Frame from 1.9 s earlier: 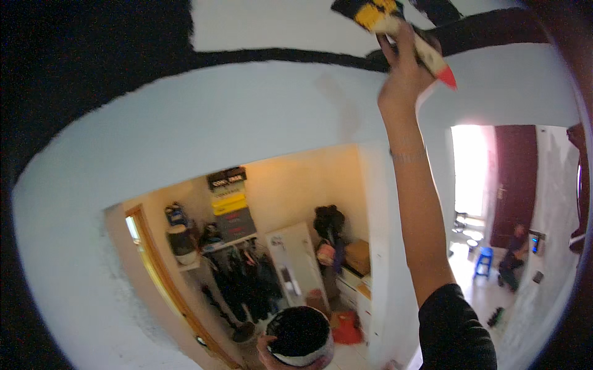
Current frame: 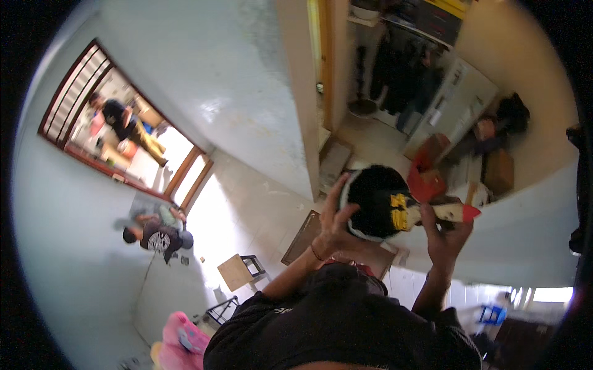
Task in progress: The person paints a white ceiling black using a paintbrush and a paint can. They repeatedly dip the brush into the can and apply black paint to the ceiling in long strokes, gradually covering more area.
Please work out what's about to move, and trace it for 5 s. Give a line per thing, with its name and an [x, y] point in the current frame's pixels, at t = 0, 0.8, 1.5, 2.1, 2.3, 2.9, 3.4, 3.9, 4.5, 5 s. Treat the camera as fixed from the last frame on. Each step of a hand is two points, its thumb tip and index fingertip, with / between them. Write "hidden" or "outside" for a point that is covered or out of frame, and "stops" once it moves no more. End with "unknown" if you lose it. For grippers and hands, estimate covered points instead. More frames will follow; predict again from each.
red-tipped paintbrush: [419, 214] [421, 222] [457, 283] [510, 275] [527, 262] hidden hidden hidden hidden hidden
white can of black paint: [375, 203] [387, 218] [427, 254] [482, 235] [465, 224] [446, 207] [466, 195] [462, 197] [470, 198] [474, 199]
left hand: [381, 232]/[356, 201] [392, 243]/[375, 214] [413, 276]/[422, 241] [463, 265]/[482, 215] [444, 257]/[459, 206] [440, 237]/[448, 188] [455, 222]/[460, 176] [450, 219]/[456, 178] [458, 225]/[463, 178] [460, 224]/[463, 179]
right hand: [423, 204]/[433, 199] [424, 216]/[431, 208] [467, 278]/[465, 280] [517, 290]/[516, 286] [533, 282]/[533, 274] unknown

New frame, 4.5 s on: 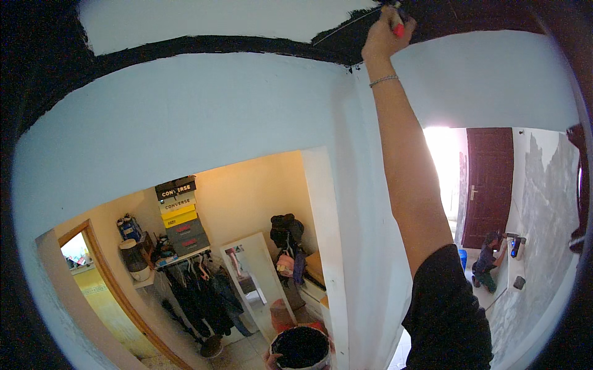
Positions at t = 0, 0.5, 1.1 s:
red-tipped paintbrush: [391, 13] [371, 5] [400, 12]
left hand: [320, 365]/[279, 351] [320, 364]/[280, 352] outside/[276, 357]
right hand: [392, 12]/[400, 15] outside outside/[390, 2]

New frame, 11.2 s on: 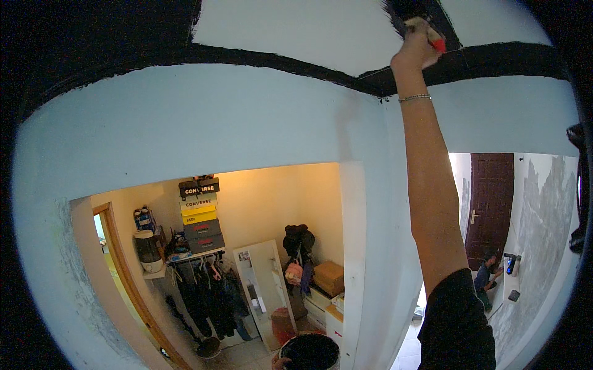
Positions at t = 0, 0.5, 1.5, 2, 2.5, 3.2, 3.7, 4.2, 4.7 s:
red-tipped paintbrush: [415, 23] [421, 17] [411, 11] [413, 23] [395, 115] [349, 334] [324, 352] stops
white can of black paint: hidden [307, 359] [309, 361] [308, 360] [316, 362] [333, 355] [320, 363] [316, 367] outside
right hand: [418, 21]/[427, 24] [427, 20]/[432, 22] [406, 12]/[417, 15] [413, 18]/[416, 20] [396, 122]/[398, 117] [350, 334]/[351, 327] [319, 355]/[320, 351] stops

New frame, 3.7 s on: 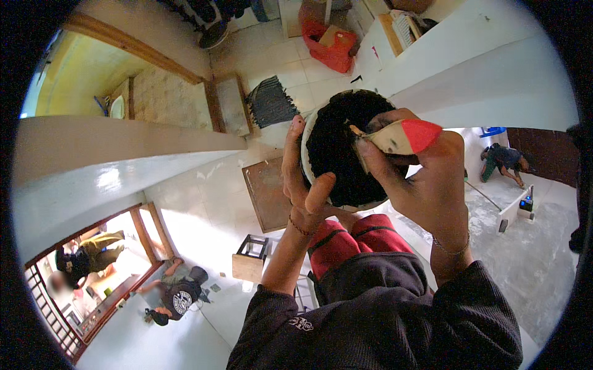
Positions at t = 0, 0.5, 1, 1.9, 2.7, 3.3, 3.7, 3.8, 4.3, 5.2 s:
red-tipped paintbrush: [380, 142] [371, 151] [376, 179] hidden hidden [573, 219] hidden hidden hidden hidden
white can of black paint: [350, 151] [336, 165] [334, 194] [379, 367] outside [523, 253] hidden hidden [513, 296] outside
left hand: [337, 181]/[300, 139] [350, 191]/[314, 188] [356, 222]/[310, 228] [429, 297]/outside unknown
right hand: [363, 145]/[373, 129] [356, 156]/[364, 139] [356, 194]/[371, 171] unknown

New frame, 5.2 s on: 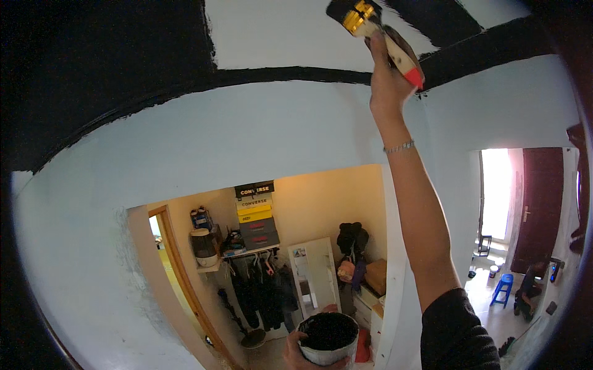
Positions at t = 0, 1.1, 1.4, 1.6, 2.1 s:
red-tipped paintbrush: [375, 33] [304, 26] [412, 37] [409, 42] [396, 36]
white can of black paint: [327, 340] [302, 356] [304, 359] [300, 361] [297, 360]
left hand: [346, 352]/[305, 330] outside/[275, 346] outside/[277, 347] outside/[274, 348] outside/[273, 348]
right hand: [373, 38]/[381, 34] [300, 21]/[308, 16] [410, 35]/[415, 36] [406, 31]/[410, 35] [389, 25]/[395, 33]

